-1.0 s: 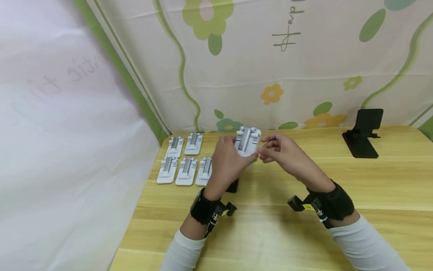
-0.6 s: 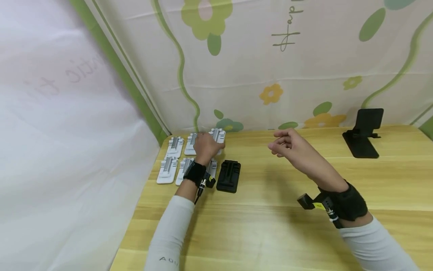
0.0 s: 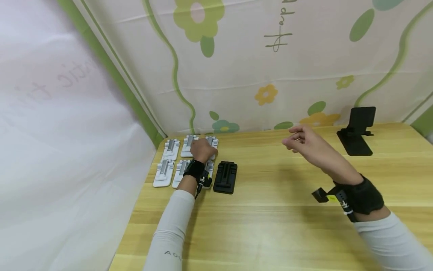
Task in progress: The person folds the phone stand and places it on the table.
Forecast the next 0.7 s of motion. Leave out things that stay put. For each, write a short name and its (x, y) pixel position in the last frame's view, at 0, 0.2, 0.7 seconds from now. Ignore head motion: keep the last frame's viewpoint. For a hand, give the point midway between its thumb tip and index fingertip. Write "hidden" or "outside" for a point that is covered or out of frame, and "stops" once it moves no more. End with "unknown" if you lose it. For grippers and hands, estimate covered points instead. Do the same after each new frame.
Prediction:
left hand: (211, 152) (212, 153) (218, 142)
right hand: (288, 134) (310, 123) (362, 110)

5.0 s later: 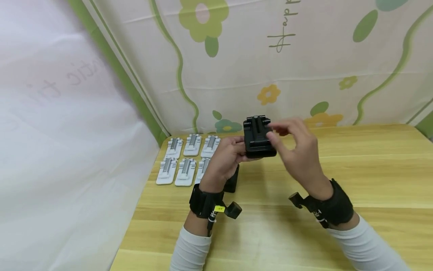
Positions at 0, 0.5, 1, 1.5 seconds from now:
right hand: (268, 131) (273, 135) (272, 135) (273, 141)

